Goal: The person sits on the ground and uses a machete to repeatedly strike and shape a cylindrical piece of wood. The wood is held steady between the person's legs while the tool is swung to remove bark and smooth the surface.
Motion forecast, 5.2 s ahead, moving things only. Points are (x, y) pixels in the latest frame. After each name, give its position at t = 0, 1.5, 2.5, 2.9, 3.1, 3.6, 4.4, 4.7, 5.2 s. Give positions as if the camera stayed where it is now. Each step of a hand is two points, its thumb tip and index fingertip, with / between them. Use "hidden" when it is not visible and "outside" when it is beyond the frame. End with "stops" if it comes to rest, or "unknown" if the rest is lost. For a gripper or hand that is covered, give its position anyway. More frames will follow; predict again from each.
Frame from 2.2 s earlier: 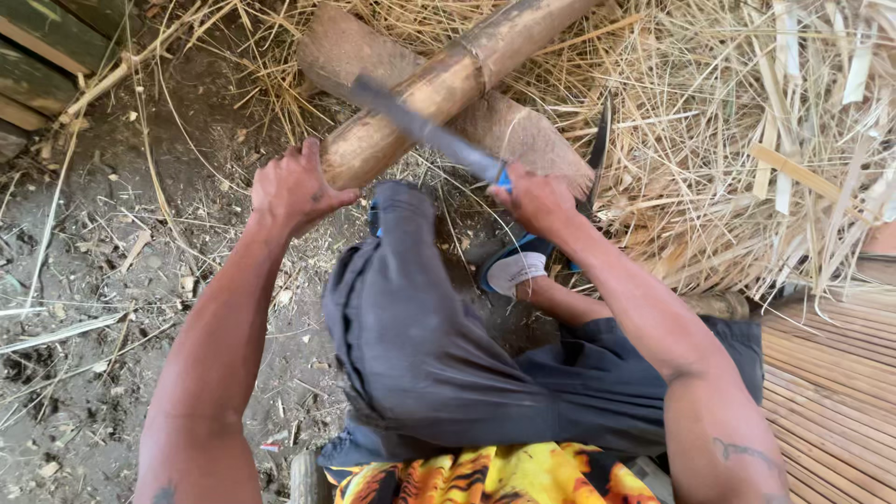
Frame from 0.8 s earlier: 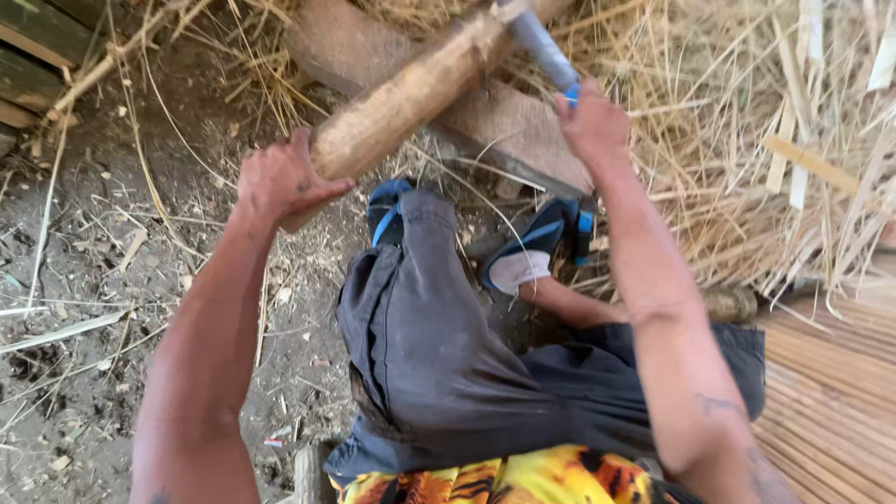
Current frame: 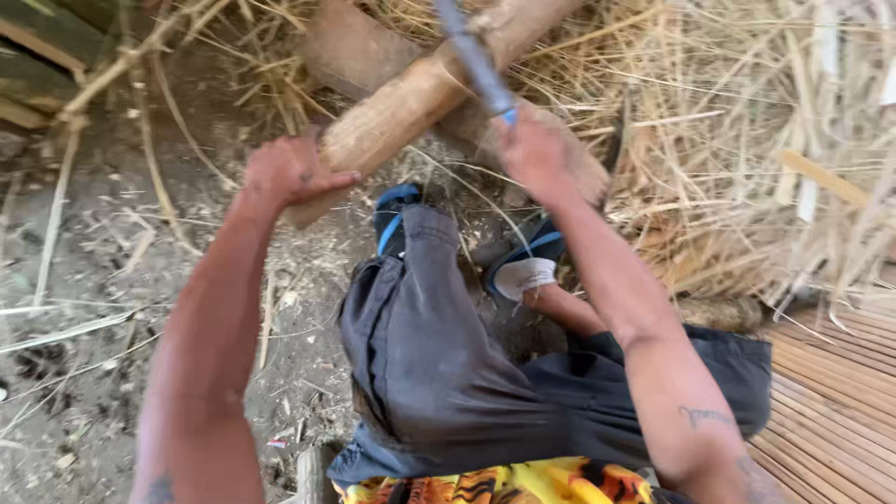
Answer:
thick bamboo pole: (427, 92) (457, 70) (416, 68) (403, 77) (438, 102) (449, 103) (432, 107) (440, 99) (443, 93)
machete with blue handle: (482, 70) (663, 56) (600, 150) (542, 162) (562, 143) (520, 90) (499, 107) (447, 146) (559, 69)
left hand: (362, 185)/(317, 132) (374, 179)/(323, 131) (342, 163)/(307, 97) (337, 166)/(306, 110) (372, 212)/(334, 131) (381, 208)/(334, 139) (381, 209)/(330, 147) (376, 205)/(330, 144) (378, 201)/(332, 147)
right hand: (495, 124)/(513, 128) (638, 119)/(658, 109) (592, 234)/(597, 225) (547, 225)/(559, 220) (570, 213)/(584, 207) (532, 149)/(553, 151) (524, 153)/(549, 150) (498, 189)/(528, 164) (565, 113)/(583, 126)

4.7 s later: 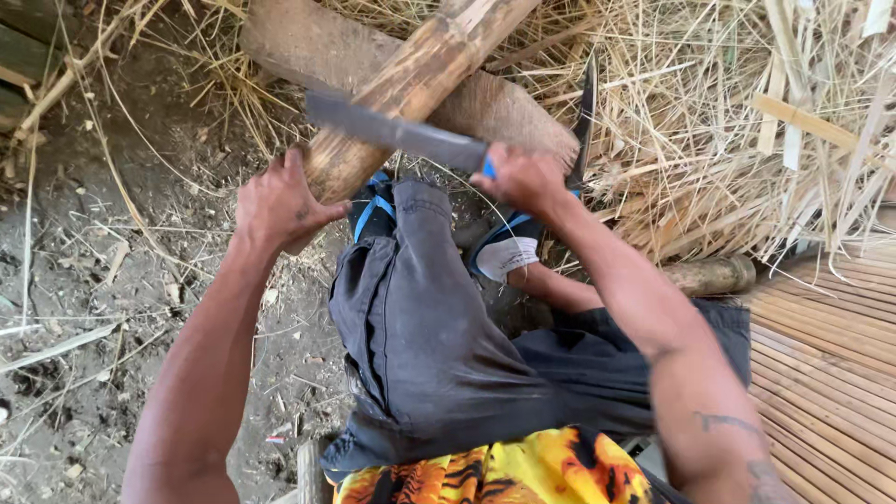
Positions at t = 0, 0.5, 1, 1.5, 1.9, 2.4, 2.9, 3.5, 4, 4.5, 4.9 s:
thick bamboo pole: (406, 91) (409, 84) (397, 87) (400, 84) (393, 89) (408, 96) (412, 97) (420, 99) (407, 103) (420, 105) (400, 102)
machete with blue handle: (420, 139) (526, 48) (457, 84) (493, 55) (488, 60) (515, 63) (419, 144) (607, 35) (468, 78) (541, 59) (595, 60)
left hand: (352, 206)/(297, 149) (353, 203)/(301, 151) (343, 200)/(295, 157) (337, 195)/(297, 153) (331, 199)/(295, 160) (354, 214)/(294, 157) (361, 220)/(297, 149) (368, 223)/(306, 155) (364, 222)/(306, 153) (368, 231)/(313, 159) (334, 233)/(290, 170)
right hand: (476, 178)/(504, 150) (536, 94)/(556, 105) (512, 135)/(526, 126) (518, 109)/(532, 117) (530, 121)/(551, 118) (538, 115)/(561, 118) (487, 171)/(513, 163) (596, 78)/(606, 99) (511, 140)/(531, 134) (553, 120)/(571, 127) (583, 111)/(596, 123)

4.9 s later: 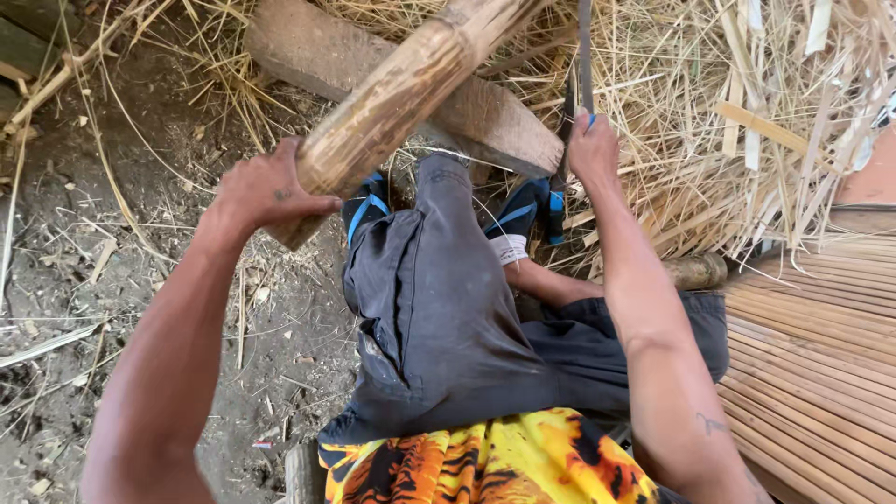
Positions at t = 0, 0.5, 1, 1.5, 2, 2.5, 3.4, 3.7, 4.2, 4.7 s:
thick bamboo pole: (406, 90) (391, 102) (400, 97) (396, 93) (398, 98) (393, 95) (401, 95) (403, 99) (398, 106) (401, 109)
machete with blue handle: (585, 63) (435, 101) (526, 44) (430, 108) (406, 143) (525, 50) (542, 59) (500, 61) (419, 124) (495, 77)
right hand: (574, 109)/(585, 122) (486, 147)/(512, 140) (537, 84)/(551, 100) (483, 149)/(502, 142) (473, 181)/(490, 163) (531, 100)/(545, 113) (546, 104)/(560, 117) (522, 114)/(541, 117) (481, 172)/(497, 159) (507, 132)/(522, 126)

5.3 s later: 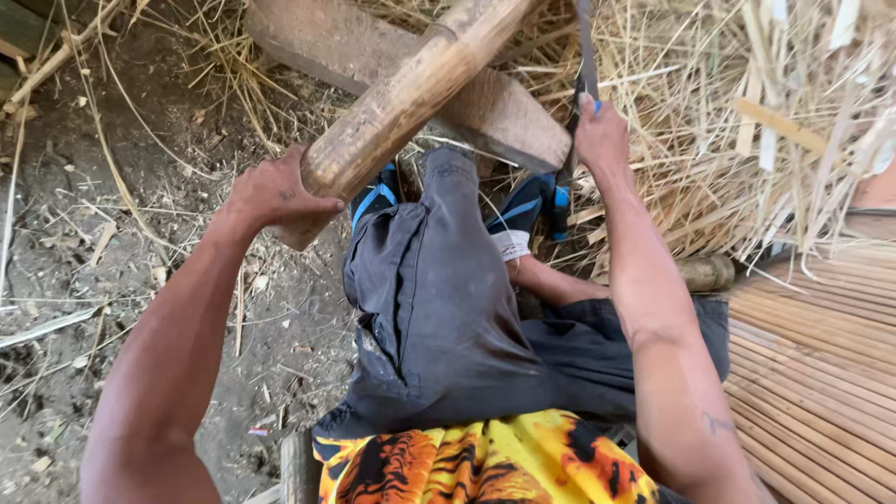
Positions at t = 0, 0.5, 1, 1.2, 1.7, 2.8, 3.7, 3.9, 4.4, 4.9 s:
machete with blue handle: (588, 53) (410, 140) (574, 40) (467, 73) (432, 106) (490, 76) (510, 66) (490, 68) (500, 63) (588, 50)
left hand: (340, 208)/(304, 150) (345, 215)/(295, 137) (352, 213)/(300, 145) (347, 210)/(301, 141) (346, 204)/(301, 134) (345, 204)/(297, 137) (344, 202)/(298, 151) (343, 201)/(298, 138) stops
right hand: (583, 100)/(593, 116) (483, 150)/(502, 144) (562, 78)/(577, 100) (500, 125)/(519, 130) (487, 156)/(507, 144) (509, 122)/(526, 115) (522, 131)/(535, 133) (528, 107)/(542, 112) (530, 113)/(548, 116) (576, 94)/(581, 111)

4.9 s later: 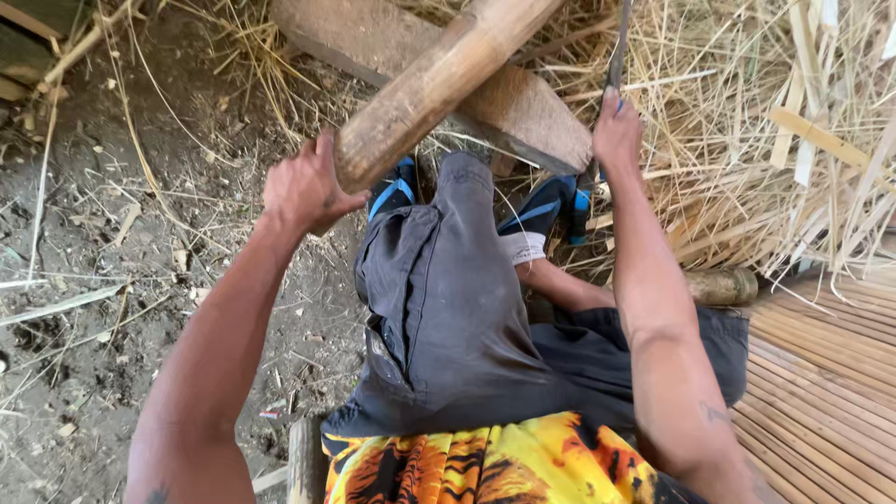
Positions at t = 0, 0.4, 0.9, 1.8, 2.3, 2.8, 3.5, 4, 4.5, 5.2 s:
thick bamboo pole: (427, 92) (430, 99) (435, 100) (433, 102) (452, 95) (435, 100) (412, 106) (414, 106) (430, 101) (420, 104)
machete with blue handle: (619, 49) (435, 138) (638, 42) (500, 81) (620, 61) (555, 67) (524, 67) (501, 69) (594, 39) (543, 57)
left hand: (370, 201)/(323, 131) (376, 205)/(329, 133) (380, 205)/(338, 136) (380, 208)/(343, 141) (394, 212)/(347, 145) (359, 223)/(310, 153) (359, 219)/(309, 158) (363, 211)/(316, 150) (361, 209)/(318, 144) (356, 207)/(315, 146)
right hand: (604, 95)/(608, 112) (506, 159)/(523, 145) (620, 77)/(630, 90) (543, 135)/(568, 128) (594, 118)/(616, 124) (567, 133)/(584, 133) (538, 121)/(561, 116) (525, 134)/(541, 127) (587, 71)/(603, 86) (538, 105)/(560, 98)

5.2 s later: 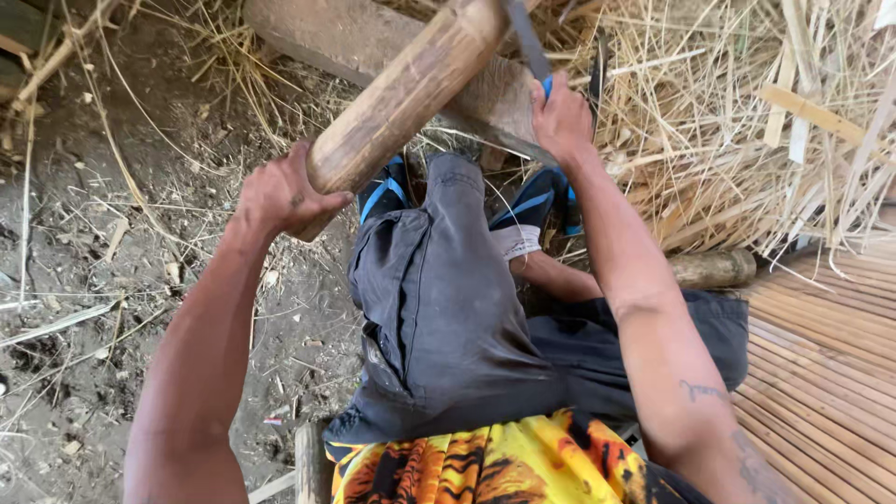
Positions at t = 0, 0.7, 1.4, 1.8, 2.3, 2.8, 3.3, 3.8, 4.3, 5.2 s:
thick bamboo pole: (406, 95) (415, 94) (417, 97) (425, 95) (427, 94) (444, 89) (441, 97) (437, 100) (445, 99) (448, 90)
machete with blue handle: (528, 42) (564, 37) (452, 104) (448, 79) (429, 121) (619, 45) (453, 76) (428, 139) (416, 146) (592, 43)
left hand: (347, 202)/(303, 144) (357, 209)/(305, 145) (363, 216)/(307, 146) (369, 212)/(313, 142) (370, 212)/(317, 146) (361, 207)/(317, 144) (368, 217)/(321, 155) (371, 215)/(319, 154) (373, 214)/(321, 154) (362, 216)/(319, 153)
right hand: (524, 91)/(547, 82) (557, 85)/(571, 96) (522, 114)/(541, 113) (489, 136)/(513, 132) (494, 144)/(516, 134) (602, 95)/(606, 114) (495, 140)/(515, 135) (507, 169)/(517, 161) (509, 132)/(528, 132) (591, 92)/(603, 106)

